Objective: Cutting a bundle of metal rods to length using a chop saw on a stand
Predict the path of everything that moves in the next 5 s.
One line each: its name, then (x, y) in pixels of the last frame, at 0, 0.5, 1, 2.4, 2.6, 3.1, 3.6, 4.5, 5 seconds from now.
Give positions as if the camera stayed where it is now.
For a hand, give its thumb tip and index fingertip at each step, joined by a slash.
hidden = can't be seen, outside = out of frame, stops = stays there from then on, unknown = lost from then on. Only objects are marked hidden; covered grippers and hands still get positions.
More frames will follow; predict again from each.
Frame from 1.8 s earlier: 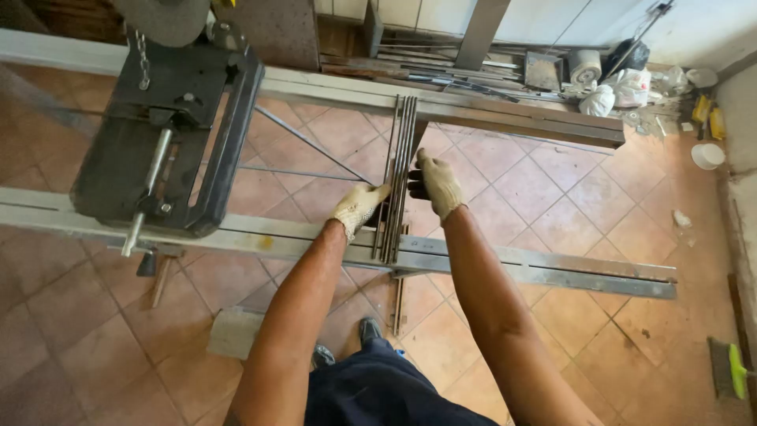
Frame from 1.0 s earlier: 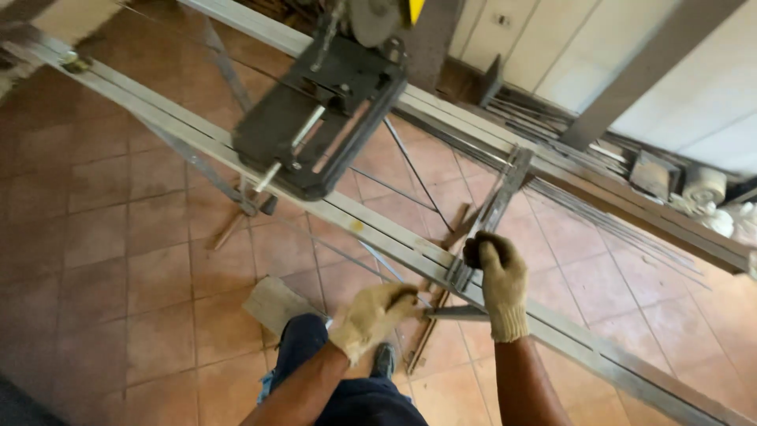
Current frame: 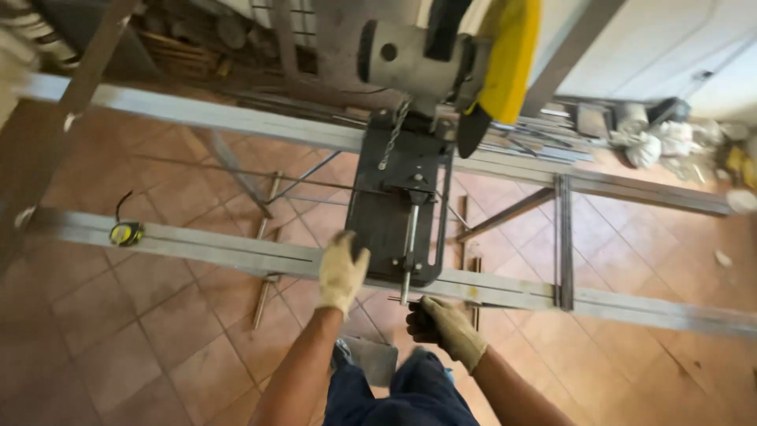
long thin metal rod: (296, 180) (296, 180) (296, 180) (296, 180) (296, 180) (296, 180) (296, 180) (297, 189) (313, 186)
left hand: (368, 248)/(355, 233) (363, 244)/(342, 230) (380, 278)/(389, 241) (382, 276)/(393, 238) (382, 276)/(394, 239) (375, 266)/(391, 235) (386, 265)/(391, 236) (361, 190)/(346, 183) (336, 188)/(332, 179)
right hand: (418, 300)/(417, 312) (416, 285)/(402, 299) (404, 293)/(404, 302) (400, 279)/(398, 290) (389, 276)/(394, 291) (394, 281)/(394, 289) (393, 291)/(392, 301) (378, 313)/(392, 307) (431, 218)/(439, 195)

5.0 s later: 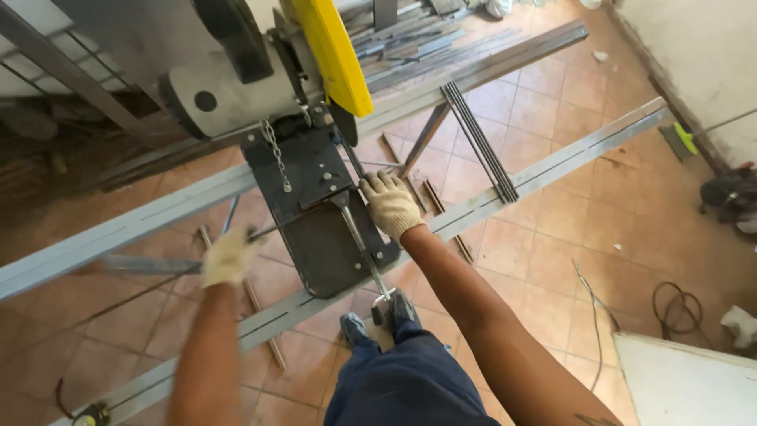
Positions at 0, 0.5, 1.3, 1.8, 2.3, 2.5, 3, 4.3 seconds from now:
long thin metal rod: (242, 243) (287, 219) (291, 221) (290, 227) (279, 228) (278, 226) (284, 223) (299, 219)
short metal rod: hidden hidden (481, 139) (522, 134) (487, 196) (463, 196) (447, 166) (424, 155)
left hand: (265, 242)/(255, 233) (297, 217)/(278, 215) (310, 215)/(295, 206) (310, 219)/(296, 209) (319, 222)/(299, 207) (319, 221)/(301, 207) (316, 219)/(300, 206) (300, 217)/(295, 214)
right hand: (367, 207)/(361, 182) (397, 191)/(409, 159) (490, 157)/(490, 156) (536, 153)/(533, 152) (516, 223)/(515, 210) (507, 215)/(505, 204) (462, 164)/(457, 160) (425, 151)/(419, 154)

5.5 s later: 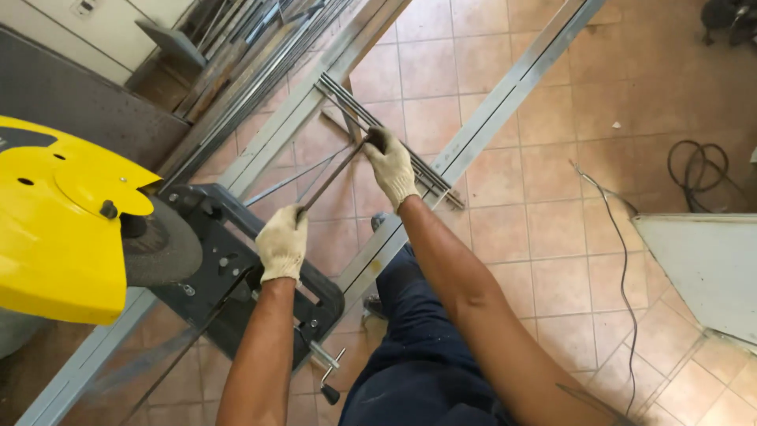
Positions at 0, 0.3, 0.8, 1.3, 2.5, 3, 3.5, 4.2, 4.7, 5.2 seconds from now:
long thin metal rod: (242, 279) (249, 270) (251, 268) (221, 307) (232, 288) (253, 266) (273, 249) stops
short metal rod: (337, 172) (338, 171) (327, 183) (313, 195) (321, 189) (319, 185) (332, 182) stops
chop saw head with yellow guard: (59, 225) (59, 225) (59, 225) (59, 225) (59, 225) (59, 225) (102, 250) (165, 286) (173, 284) (176, 284)
left hand: (306, 211)/(301, 207) (309, 209)/(306, 205) (307, 205)/(309, 204) (305, 212)/(301, 209) (304, 202)/(308, 202) (8, 424)/(7, 413) unknown
right hand: (365, 145)/(372, 125) (361, 144)/(368, 127) (332, 161)/(324, 152) (312, 203)/(305, 199) (325, 191)/(327, 185) (328, 186)/(329, 185) (331, 185)/(328, 180) (332, 187)/(336, 183) stops

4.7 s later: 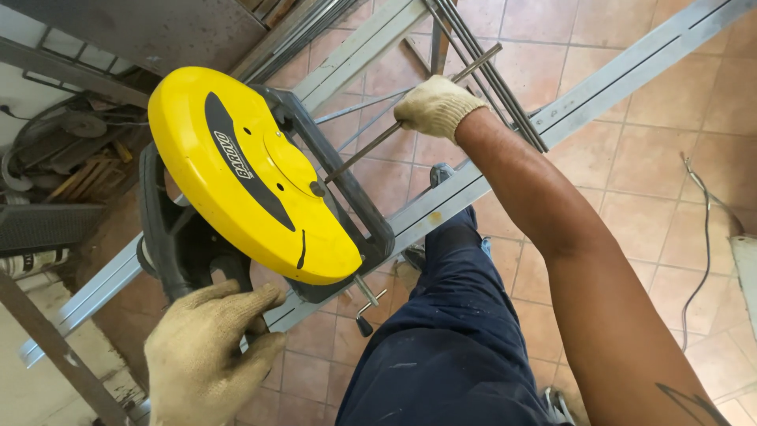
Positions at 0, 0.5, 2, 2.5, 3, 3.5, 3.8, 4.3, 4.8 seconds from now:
chop saw head with yellow guard: (231, 193) (236, 194) (240, 198) (240, 199) stops
left hand: (283, 328)/(279, 289) (294, 326)/(287, 294) (292, 328)/(289, 296) (289, 328)/(289, 295) (287, 328)/(290, 297) (295, 326)/(292, 297) (301, 325)/(296, 300) (309, 326)/(305, 295) (308, 324)/(301, 299)

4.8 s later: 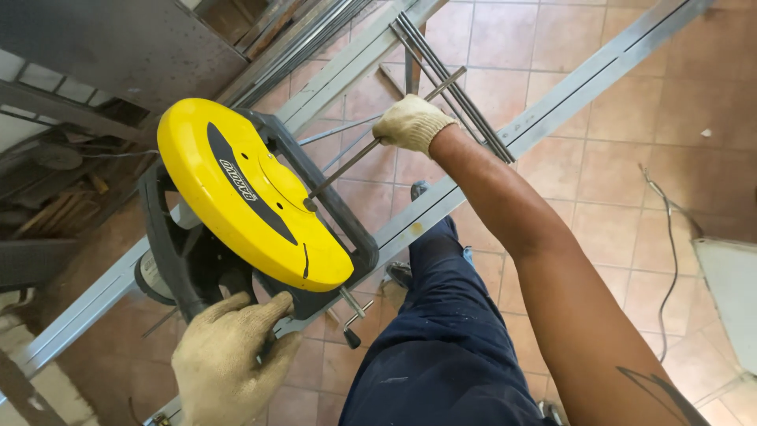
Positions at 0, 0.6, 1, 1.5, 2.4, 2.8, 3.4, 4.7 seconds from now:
short metal rod: (381, 138) (487, 18) (456, 70) (452, 82) (455, 88) stops
chop saw head with yellow guard: (231, 213) (220, 217) (221, 217) (218, 217) (195, 248) (172, 281) (164, 286) (167, 290)
vise screw crank with black knob: (355, 317) (355, 317) (355, 317) (355, 317) (355, 317) (354, 314) (370, 296) (359, 315)
left hand: (295, 323)/(289, 299) (292, 325)/(281, 290) (299, 325)/(283, 291) (287, 325)/(280, 292) (276, 328)/(274, 297) (273, 329)/(264, 310) (276, 329)/(267, 310) (281, 336)/(253, 317)
right hand: (390, 138)/(394, 137) (493, 47)/(486, 24) (469, 85)/(468, 71) (445, 111)/(455, 79) (419, 204)/(428, 191) (347, 307)/(355, 300) (362, 301)/(366, 294) (332, 317)/(339, 310)

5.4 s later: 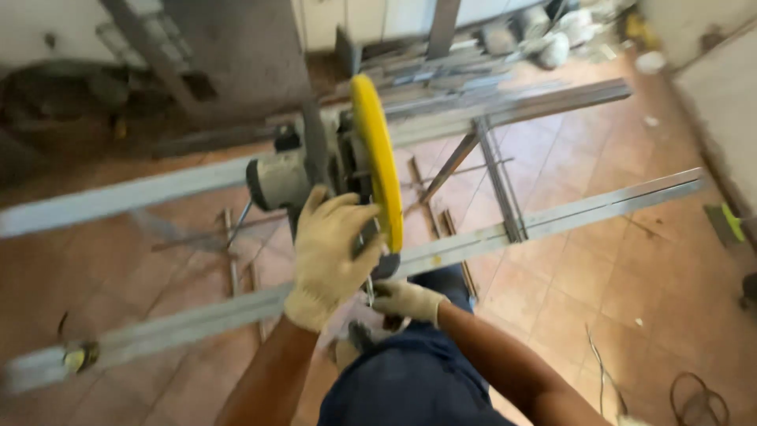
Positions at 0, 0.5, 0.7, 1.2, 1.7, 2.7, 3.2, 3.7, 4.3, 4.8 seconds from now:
chop saw head with yellow guard: (343, 166) (341, 155) (342, 151) (339, 149) (350, 137) (364, 141) (327, 158) (324, 168) stops
left hand: (386, 236)/(378, 208) (351, 204)/(310, 160) (348, 189)/(307, 142) (347, 186)/(305, 143) (395, 142)/(384, 124) (398, 159)/(387, 129) (391, 177)/(389, 139) (393, 190)/(390, 156) (372, 208)/(357, 181) (346, 233)/(315, 184)
right hand: (374, 309)/(369, 295) (325, 174)/(304, 153) (314, 147)/(300, 135) (315, 149)/(300, 135) (415, 146)/(411, 114) (412, 187)/(415, 189) (409, 197)/(414, 197) (410, 195)/(414, 192) (416, 197)/(421, 191) (418, 195)/(423, 190)

